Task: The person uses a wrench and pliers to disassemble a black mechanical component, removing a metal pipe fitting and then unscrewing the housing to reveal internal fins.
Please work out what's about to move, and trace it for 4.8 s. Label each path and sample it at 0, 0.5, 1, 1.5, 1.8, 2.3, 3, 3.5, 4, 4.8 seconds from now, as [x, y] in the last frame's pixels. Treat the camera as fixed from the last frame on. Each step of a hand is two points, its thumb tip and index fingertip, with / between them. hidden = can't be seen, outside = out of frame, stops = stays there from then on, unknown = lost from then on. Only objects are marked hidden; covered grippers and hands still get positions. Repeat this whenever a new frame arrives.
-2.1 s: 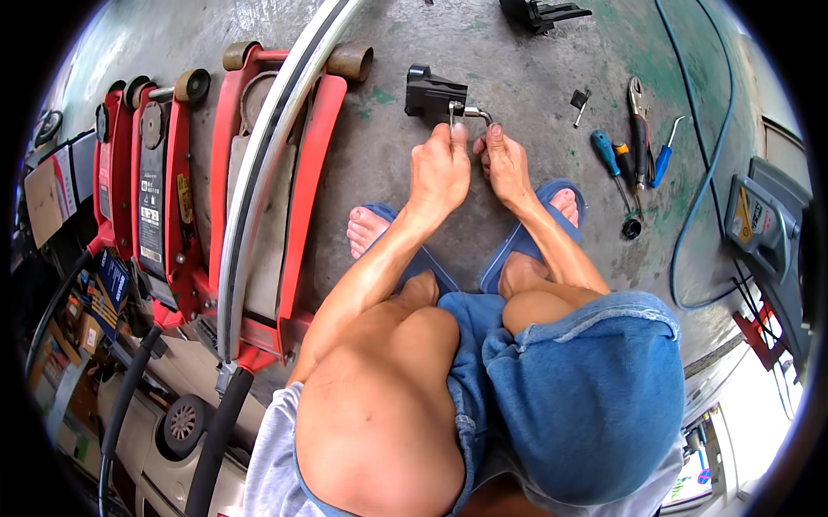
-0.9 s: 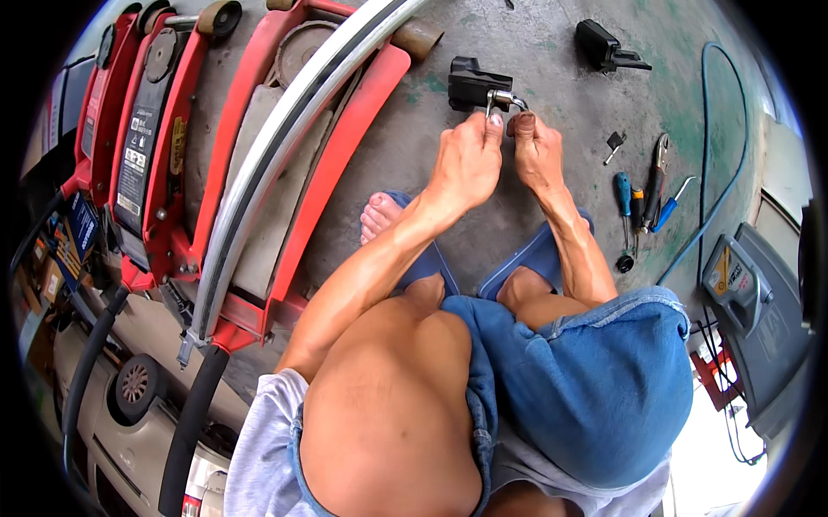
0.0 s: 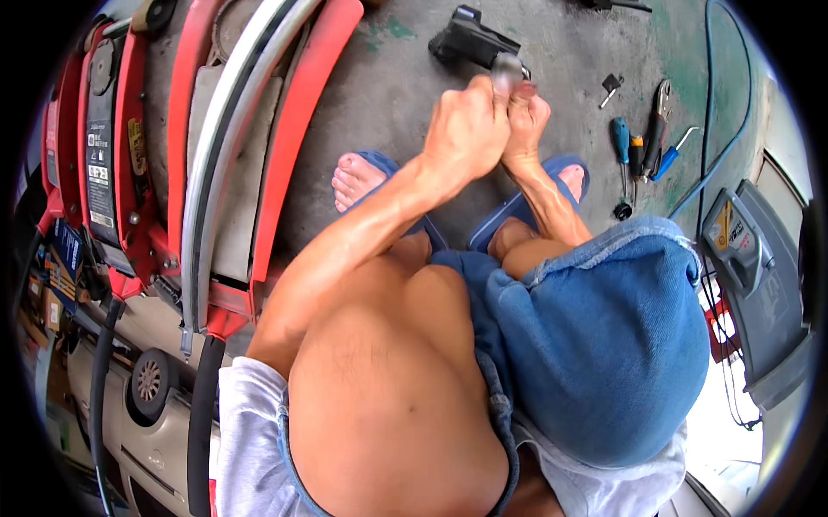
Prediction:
left hand: [504, 85]/[489, 106] [510, 83]/[489, 100] [519, 86]/[480, 102] [516, 89]/[481, 110] [520, 90]/[483, 110] [515, 93]/[479, 113] [519, 95]/[481, 111] [517, 93]/[479, 107] [501, 89]/[474, 106] [503, 88]/[482, 100]
right hand: [521, 80]/[502, 108] [530, 80]/[497, 106] [530, 82]/[493, 112] [528, 84]/[491, 104] [532, 83]/[493, 109] [529, 88]/[492, 114] [532, 88]/[493, 112] [527, 87]/[490, 113] [513, 90]/[485, 116] [543, 78]/[500, 102]

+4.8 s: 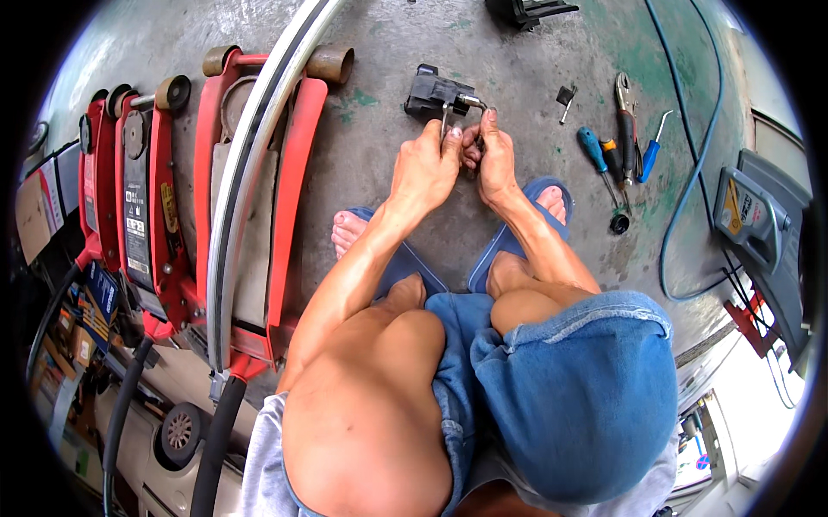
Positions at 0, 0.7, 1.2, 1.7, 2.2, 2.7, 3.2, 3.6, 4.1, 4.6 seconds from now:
black mechanical housing with threaded fitting: [436, 93] [439, 88] [450, 90] [430, 164] [438, 195] [448, 192] [441, 197] [436, 197] [431, 206] [431, 190]
L-shaped socket wrench: [481, 105] [486, 97] [491, 90] [506, 90] [486, 106] [477, 133] [469, 135] [467, 136] [454, 143] [474, 127]
silver combination wrench: [444, 123] [428, 155] [405, 164] stops
left hand: [457, 127]/[445, 143] [424, 166]/[410, 158] [449, 114]/[448, 65] [453, 192]/[445, 180] [453, 233]/[469, 184] [463, 222]/[477, 188] [452, 231]/[475, 191] [455, 231]/[470, 202] [446, 244]/[465, 203] [456, 224]/[462, 198]
right hand: [494, 108]/[465, 142] [495, 102]/[469, 135] [496, 91]/[482, 130] [509, 93]/[494, 123] [490, 117]/[466, 126] [482, 149]/[457, 133] [472, 152]/[450, 136] [466, 152]/[448, 139] [452, 162]/[435, 144] [476, 142]/[451, 120]

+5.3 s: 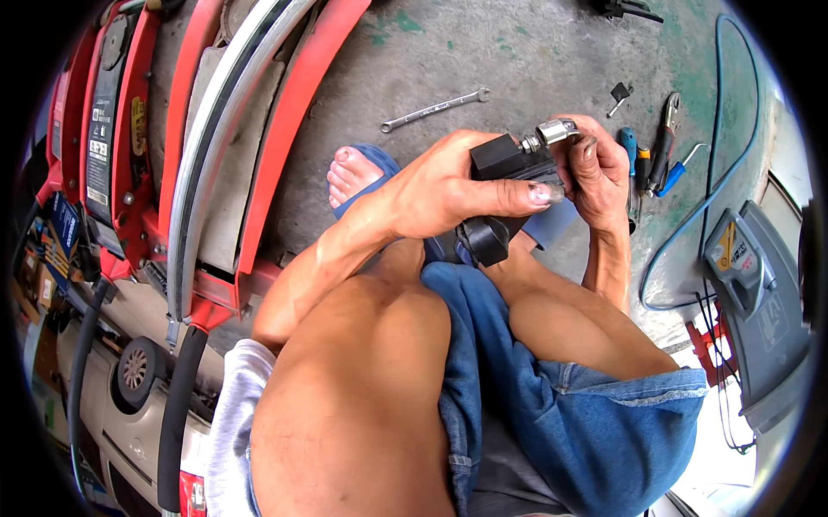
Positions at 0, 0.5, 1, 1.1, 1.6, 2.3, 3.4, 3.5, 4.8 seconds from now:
black mechanical housing with threaded fitting: [507, 174] [505, 178] [502, 193] [508, 189] [482, 211] [461, 226] [497, 206] [496, 209] [461, 172]
L-shaped socket wrench: [571, 129] [566, 142] [556, 135] [562, 145] [549, 169] [524, 195] [534, 175] [529, 175] [490, 125]
left hand: [546, 207]/[527, 201] [538, 219]/[537, 203] [545, 199]/[543, 206] [551, 216]/[545, 211] [527, 266]/[500, 224] [489, 273]/[488, 221] [501, 237]/[500, 184] [502, 235]/[500, 184] [446, 102]/[436, 52]
right hand: [587, 144]/[537, 122] [574, 159]/[539, 113] [560, 147]/[521, 115] [569, 152]/[516, 128] [547, 184]/[513, 146] [521, 205]/[505, 164] [509, 189]/[516, 152] [503, 189]/[513, 151] [447, 179]/[459, 116]

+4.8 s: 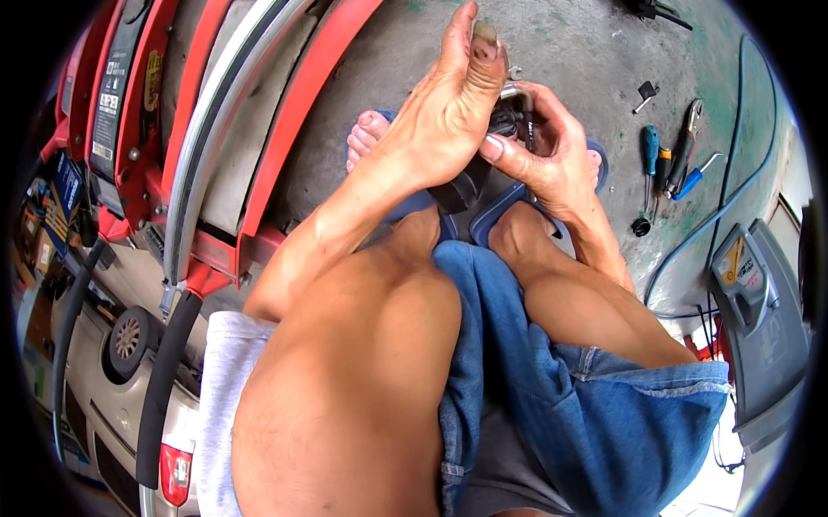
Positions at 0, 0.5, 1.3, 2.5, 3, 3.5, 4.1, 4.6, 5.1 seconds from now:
black mechanical housing with threaded fitting: [492, 140] [504, 73] [490, 105] [488, 124] [496, 140] [494, 154] [485, 147] [492, 150] [493, 148]
L-shaped socket wrench: [524, 96] [595, 77] [566, 120] [556, 139] [550, 151] [563, 163] [558, 154] [562, 164] [565, 163]
left hand: [490, 56]/[470, 21] [459, 25]/[519, 54] [487, 56]/[514, 97] [493, 64]/[506, 93] [507, 96]/[515, 116] [509, 108]/[515, 119] [489, 103]/[498, 110] [487, 105]/[495, 106] [486, 100]/[495, 101]
right hand: [477, 144]/[490, 86] [518, 90]/[562, 54] [479, 129]/[540, 77] [527, 155]/[548, 117] [534, 174]/[546, 135] [553, 168]/[568, 119] [533, 146]/[559, 123] [540, 147]/[559, 132] [544, 140]/[560, 134]

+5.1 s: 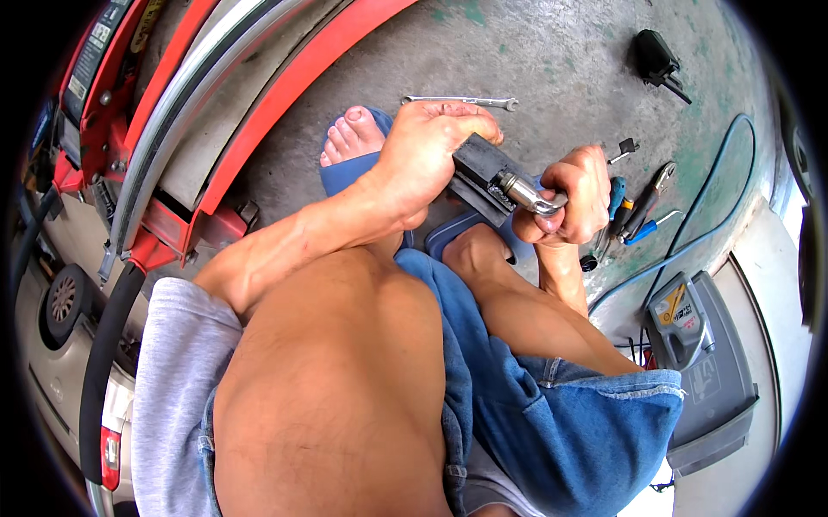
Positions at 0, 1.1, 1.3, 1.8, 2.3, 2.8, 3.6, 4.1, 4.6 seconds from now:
black mechanical housing with threaded fitting: [484, 176] [498, 166] [498, 166] [501, 163] [497, 153] [487, 150] [472, 76] [453, 64] [459, 69]
L-shaped socket wrench: [550, 207] [558, 200] [559, 198] [561, 196] [558, 189] [552, 193] [565, 125] [545, 125] [539, 122]
left hand: [491, 130]/[497, 132] [496, 113]/[501, 118] [495, 110]/[500, 111] [499, 107]/[504, 102] [496, 103]/[501, 94] [497, 96]/[506, 94] [494, 39]/outside [479, 38]/outside [494, 58]/outside
right hand: [540, 184]/[550, 178] [542, 179]/[544, 179] [541, 176]/[545, 178] [554, 197]/[548, 171] [549, 197]/[546, 166] [545, 193]/[553, 160] [579, 138]/[525, 138] [558, 131]/[511, 149] [553, 124]/[510, 153]

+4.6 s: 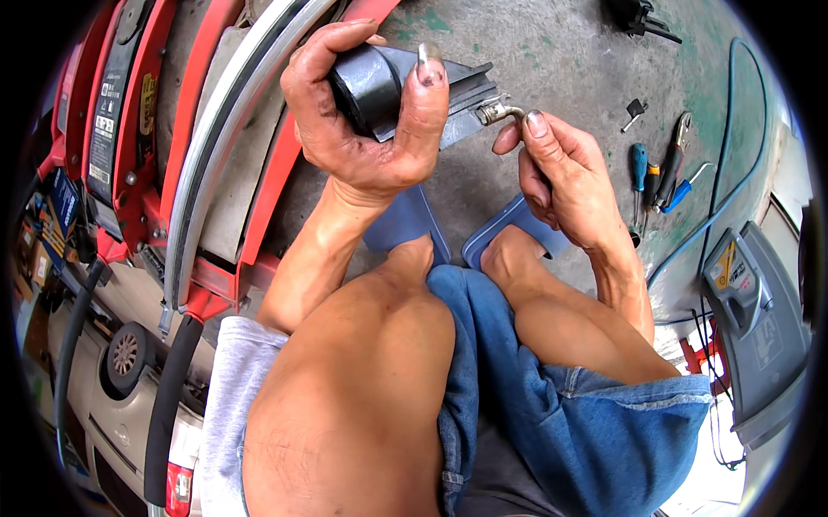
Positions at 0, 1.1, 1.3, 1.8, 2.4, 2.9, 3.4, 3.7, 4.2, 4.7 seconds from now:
black mechanical housing with threaded fitting: [408, 94] [439, 117] [444, 96] [467, 84] [471, 44] [467, 46] [458, 53] [463, 67] [436, 77] [449, 73]
L-shaped socket wrench: [519, 114] [514, 129] [517, 123] [515, 124] [524, 78] [517, 84] [507, 84] [497, 78] [487, 77] [504, 66]
left hand: [439, 70]/[353, 25] [459, 102]/[409, 58] [464, 75]/[427, 25] [481, 58]/[459, 32] [479, 20]/[456, 13] [475, 28]/[456, 17] [463, 29]/[443, 19] [459, 40]/[440, 35] [431, 49]/[408, 71] [437, 41]/[417, 68]
right hand: [531, 112]/[502, 152] [522, 131]/[512, 177] [516, 135]/[513, 169] [516, 144]/[526, 176] [533, 100]/[530, 111] [523, 105]/[524, 119] [512, 104]/[519, 116] [508, 122]/[516, 110] [497, 103]/[505, 105] [515, 87]/[523, 99]

